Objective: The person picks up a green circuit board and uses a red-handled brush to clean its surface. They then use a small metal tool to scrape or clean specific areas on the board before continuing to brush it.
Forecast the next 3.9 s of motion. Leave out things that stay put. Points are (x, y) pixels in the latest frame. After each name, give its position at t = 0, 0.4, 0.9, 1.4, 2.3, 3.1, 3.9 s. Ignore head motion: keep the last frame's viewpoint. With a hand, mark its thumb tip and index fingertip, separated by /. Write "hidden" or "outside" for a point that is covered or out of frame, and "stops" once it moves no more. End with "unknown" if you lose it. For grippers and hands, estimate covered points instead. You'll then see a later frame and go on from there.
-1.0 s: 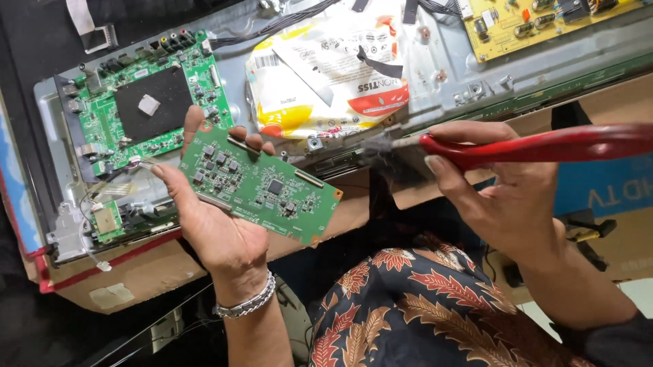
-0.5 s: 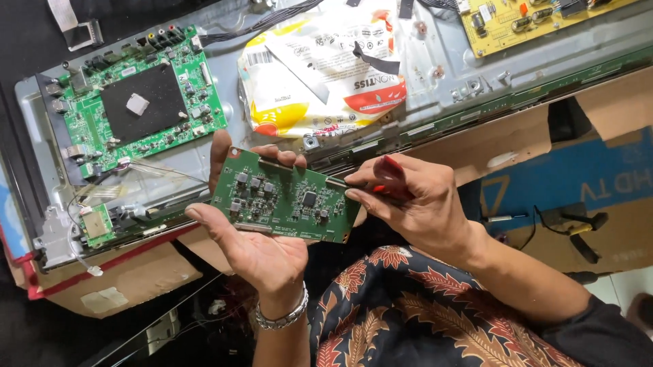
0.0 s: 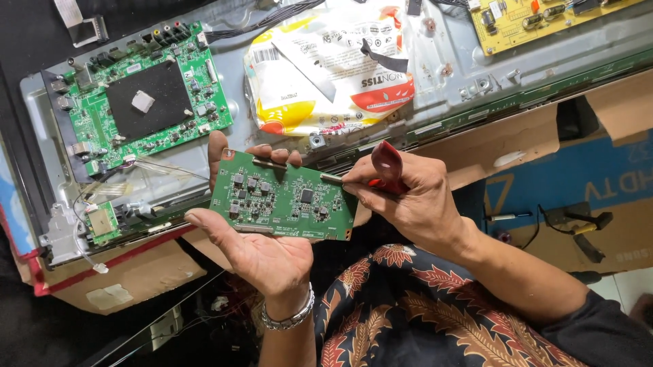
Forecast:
small green circuit board: (284, 198) (275, 195) (289, 179) (277, 198) (294, 221) (305, 283) (294, 274)
red-handled brush: (388, 170) (380, 159) (458, 166) (441, 189) (413, 163) (372, 229) (391, 236)
left hand: (191, 212)/(217, 137) (230, 228)/(263, 141) (268, 191)/(294, 145) (253, 209)/(289, 164) (269, 249)/(314, 215) (289, 309)/(311, 253) (275, 277)/(302, 246)
right hand: (348, 189)/(348, 179) (341, 197)/(340, 191) (453, 157)/(432, 144) (408, 195)/(395, 171) (355, 171)/(344, 145) (326, 250)/(316, 240) (379, 219)/(353, 232)

